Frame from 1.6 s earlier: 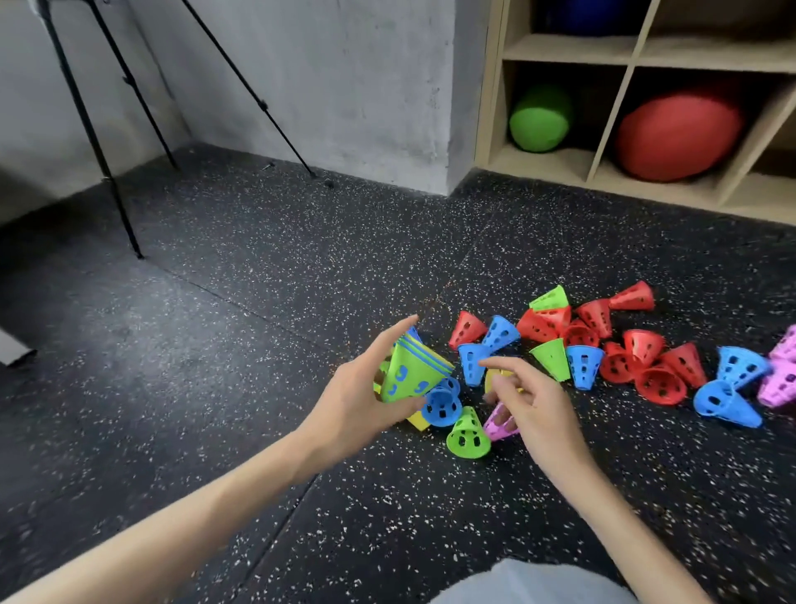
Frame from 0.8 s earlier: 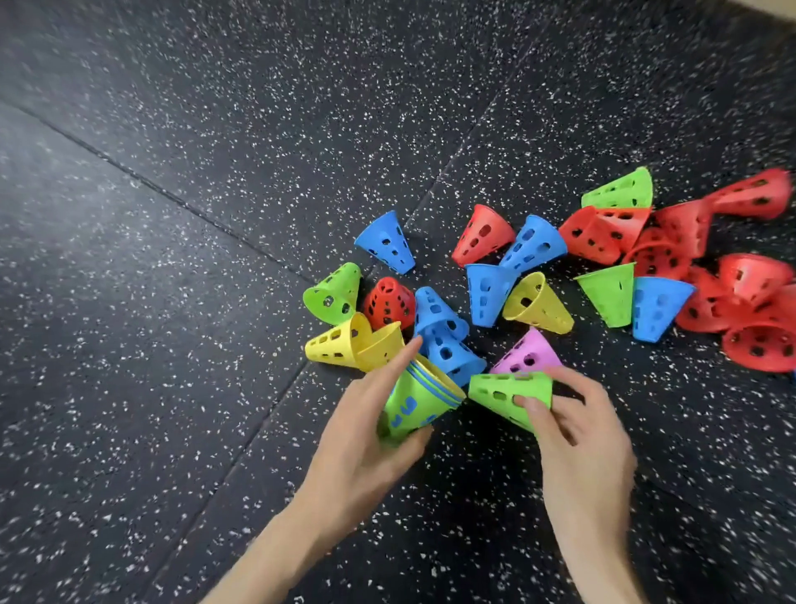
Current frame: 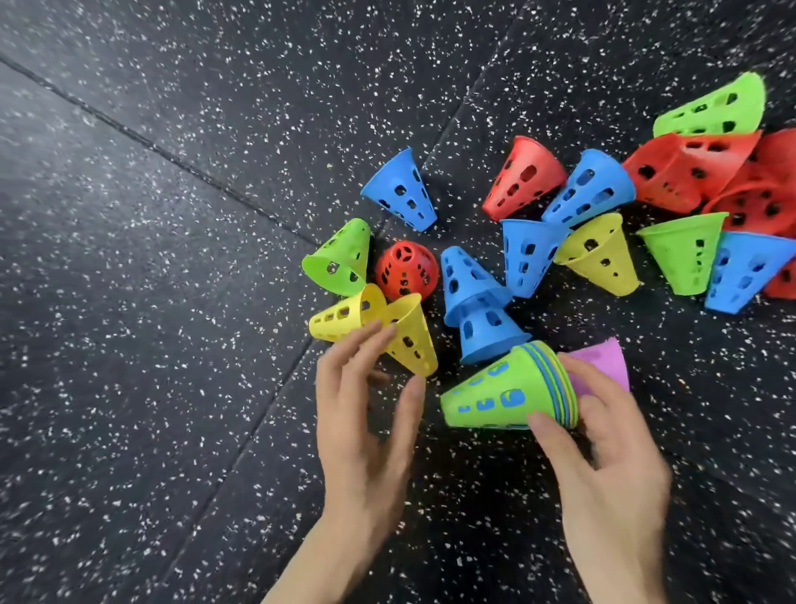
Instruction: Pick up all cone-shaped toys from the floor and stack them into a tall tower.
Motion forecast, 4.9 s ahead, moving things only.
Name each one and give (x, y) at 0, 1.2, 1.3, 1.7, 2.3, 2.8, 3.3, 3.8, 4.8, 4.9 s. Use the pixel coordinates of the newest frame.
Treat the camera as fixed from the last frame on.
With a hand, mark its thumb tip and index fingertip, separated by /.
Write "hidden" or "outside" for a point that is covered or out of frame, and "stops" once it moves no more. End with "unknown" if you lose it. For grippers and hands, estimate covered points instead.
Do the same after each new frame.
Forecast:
stack of nested colorful cones: (512, 391) (459, 395) (458, 399) (428, 406) (420, 399) (466, 393) (460, 387) (498, 403) (449, 465) (454, 463)
yellow perforated cone: (409, 334) (440, 417) (441, 421) (410, 428) (408, 415) (449, 402) (441, 387) (466, 383) hidden hidden
pair of nested blue cones: (479, 308) (479, 308) (479, 308) (479, 308) (475, 329) (494, 345) hidden hidden hidden hidden
yellow perforated cone: (350, 315) (350, 315) (350, 315) (350, 315) (350, 315) (350, 315) (350, 315) (363, 323) (431, 478) (435, 478)
left hand: (417, 379)/(391, 328) (475, 435)/(432, 355) (478, 433)/(446, 351) (448, 425)/(415, 359) (444, 412)/(410, 349) (494, 420)/(443, 343) (475, 417)/(439, 343) (393, 358)/(357, 290) (479, 506)/(448, 403) (486, 504)/(456, 398)
right hand: (522, 424)/(551, 368) (483, 416)/(480, 365) (480, 414)/(472, 369) (492, 365)/(497, 305) (494, 311)/(499, 312) (518, 361)/(511, 338) (457, 416)/(476, 367) (500, 415)/(530, 371) (481, 467)/(468, 444) (484, 462)/(471, 439)

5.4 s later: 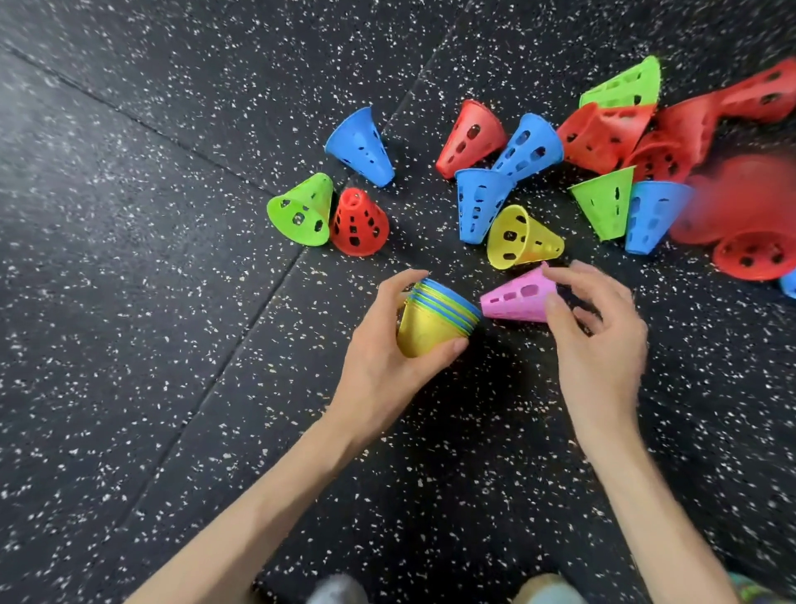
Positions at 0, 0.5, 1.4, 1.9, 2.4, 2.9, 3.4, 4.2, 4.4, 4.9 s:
stack of nested colorful cones: (437, 318) (448, 332) (459, 317) (448, 342) (469, 340) (465, 327) (424, 320) (439, 315) stops
yellow perforated cone: (425, 330) (435, 344) (429, 329) (419, 355) (436, 354) (433, 339) hidden hidden hidden hidden
pink perforated cone: (521, 296) (501, 294) hidden hidden hidden hidden hidden hidden hidden hidden
green perforated cone: (302, 210) (302, 210) (302, 210) (305, 202) (330, 333) (372, 369) (414, 343) (430, 341) stops
yellow perforated cone: (521, 239) (521, 239) (521, 239) (521, 239) (521, 239) (521, 239) (521, 239) (521, 239) (513, 224) (451, 281)
left hand: (461, 347)/(427, 278) (466, 361)/(444, 288) (403, 319)/(375, 268) (336, 226)/(306, 180) (307, 320)/(311, 307) (390, 400)/(358, 327) (446, 358)/(414, 268) (460, 342)/(428, 268) (459, 338)/(428, 265) (459, 345)/(417, 265)
right hand: (551, 296)/(548, 265) (525, 297)/(518, 261) (459, 329)/(480, 278) (453, 353)/(475, 298) (473, 350)/(500, 297) (463, 332)/(485, 282) (439, 319)/(424, 281) (517, 261)/(506, 238) (531, 239)/(523, 238) (478, 284)/(465, 307)

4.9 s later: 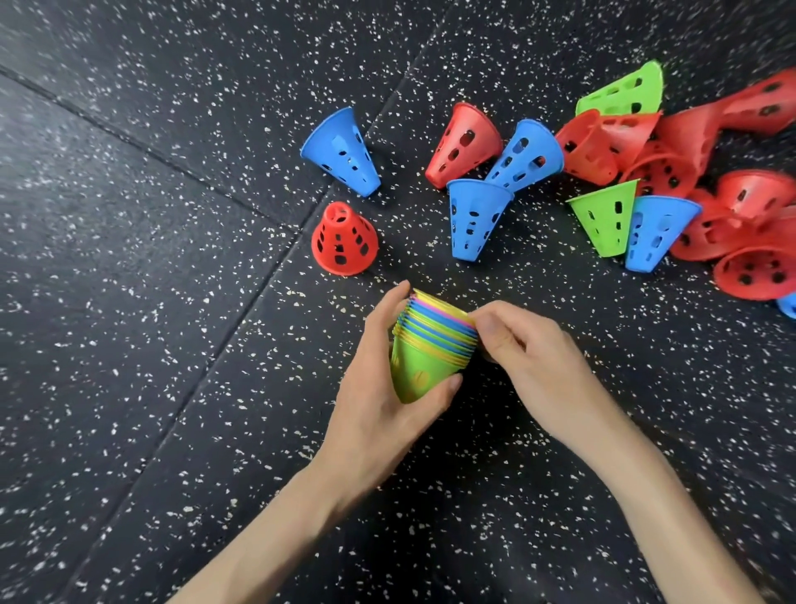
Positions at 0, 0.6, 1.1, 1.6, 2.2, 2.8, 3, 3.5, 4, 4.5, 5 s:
stack of nested colorful cones: (432, 344) (419, 367) (483, 335) (521, 304) (475, 294) (413, 307) (422, 325) (419, 342) (453, 370) (581, 580) outside
green perforated cone: (422, 370) (398, 400) (447, 357) (490, 306) hidden hidden hidden hidden hidden hidden hidden
red perforated cone: (343, 239) (343, 239) (354, 244) (406, 308) (447, 321) (406, 339) (413, 357) (409, 375) (430, 392) (499, 526) outside
blue perforated cone: (475, 215) (475, 215) (475, 215) (475, 215) (475, 215) (475, 215) (471, 247) (436, 295) hidden hidden hidden
left hand: (456, 380)/(408, 289) (440, 418)/(401, 309) (370, 271)/(358, 195) (392, 321)/(365, 299) (472, 340)/(442, 261) (440, 334)/(396, 254) (450, 357)/(402, 275) (442, 381)/(400, 275) (464, 408)/(449, 309) outside/(634, 499) outside
right hand: (477, 314)/(462, 338) (423, 400)/(447, 368) (479, 351)/(503, 342) (519, 318)/(537, 321) (501, 291)/(496, 304) (498, 238)/(498, 180) (501, 252)/(500, 219) (465, 296)/(448, 283) (448, 395)/(463, 340) outside/(618, 536) outside

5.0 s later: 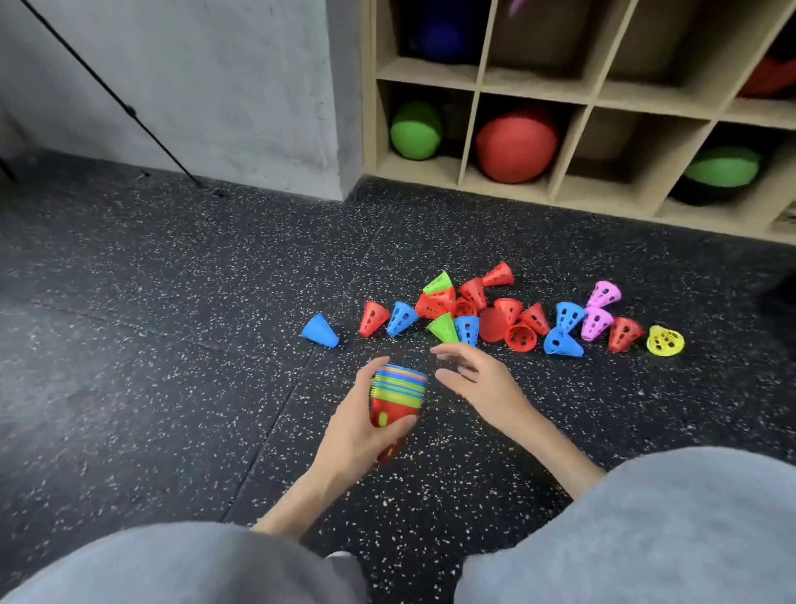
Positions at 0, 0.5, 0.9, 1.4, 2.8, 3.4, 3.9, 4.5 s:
stack of nested colorful cones: (396, 402) (397, 381) (398, 407) (397, 407) (398, 412) stops
red perforated cone: (389, 423) (394, 394) (395, 419) (396, 419) (395, 426) stops
blue perforated cone: (466, 330) (466, 330) (466, 344) (419, 366) hidden hidden hidden hidden
green perforated cone: (444, 328) (444, 328) (444, 328) (424, 348) (438, 383) (426, 385) (410, 393) hidden
left hand: (416, 421)/(392, 361) (412, 394)/(392, 351) (411, 418)/(391, 378) (413, 421)/(391, 380) (415, 433)/(391, 388) (415, 435)/(392, 387) (418, 440)/(394, 389) (412, 442)/(392, 399)
right hand: (437, 375)/(430, 355) (469, 344)/(464, 323) (476, 338)/(465, 323) (432, 364)/(430, 363) (449, 393)/(446, 376) (441, 370)/(432, 366) (417, 379)/(410, 390) (396, 428)/(401, 390)

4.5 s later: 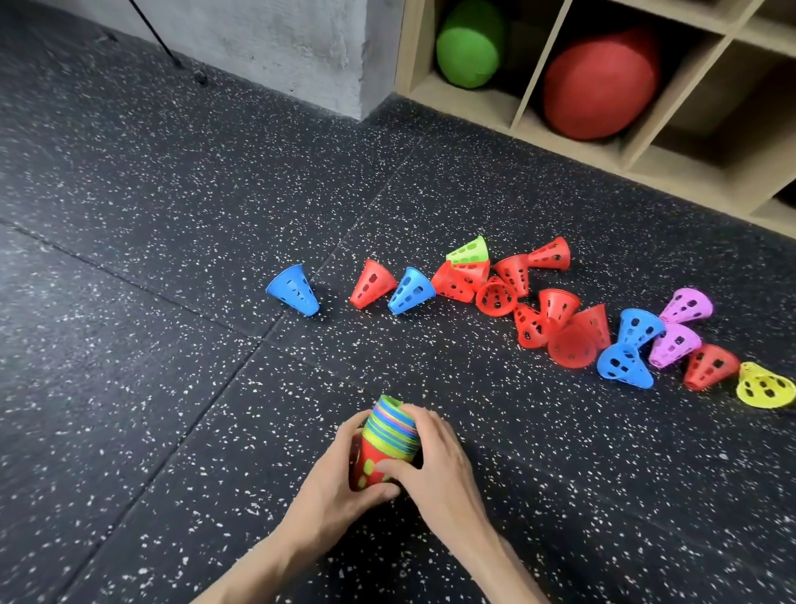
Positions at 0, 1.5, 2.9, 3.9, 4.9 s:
stack of nested colorful cones: (386, 442) (404, 423) (390, 362) (385, 350) (403, 360)
red perforated cone: (373, 467) (383, 441) hidden hidden hidden
blue perforated cone: (294, 289) (351, 384) (380, 389) (380, 371) (390, 377)
left hand: (399, 489)/(379, 416) (369, 399)/(370, 379) (406, 389)/(385, 321) (398, 367)/(373, 315) (406, 394)/(389, 325)
right hand: (378, 466)/(395, 407) (395, 432)/(422, 404) (397, 355)/(391, 332) (427, 289)/(423, 276) (395, 381)/(412, 340)

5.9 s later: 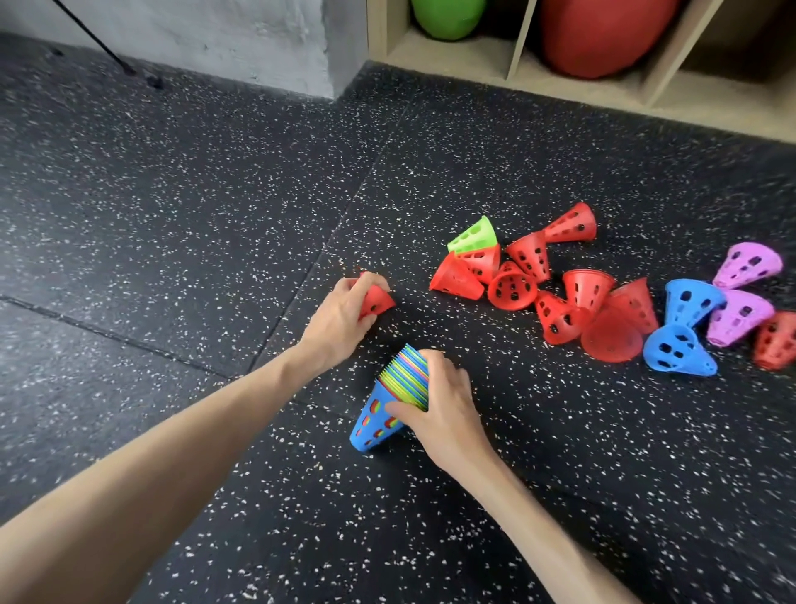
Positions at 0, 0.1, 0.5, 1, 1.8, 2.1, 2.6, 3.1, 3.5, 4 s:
stack of nested colorful cones: (393, 395) (392, 395) (445, 364) (451, 347) (440, 381) (458, 406) (462, 422) (458, 429) stops
blue perforated cone: (376, 420) (375, 419) (416, 376) (422, 365) hidden hidden hidden hidden hidden hidden
red perforated cone: (373, 299) (369, 302) (345, 345) (396, 398) (430, 417) (452, 440) (460, 453) (457, 463) stops
red perforated cone: (612, 336) (612, 336) (612, 336) (612, 336) (612, 336) (612, 336) (612, 336) (651, 309) (627, 240) (582, 323)
left hand: (370, 316)/(384, 287) (365, 320)/(378, 286) (354, 369)/(332, 311) (417, 416)/(391, 349) (460, 434)/(416, 333) (481, 440)/(447, 347) (494, 454)/(445, 367) (491, 465)/(440, 372) (493, 465)/(444, 372) (491, 467)/(447, 375)
right hand: (389, 402)/(413, 359) (389, 400)/(413, 358) (436, 366)/(464, 349) (448, 355)/(469, 323) (443, 394)/(443, 358) (473, 375)/(458, 358) (615, 325)/(636, 309) (677, 310)/(688, 293) (657, 235)/(644, 221) (592, 312)/(582, 298)

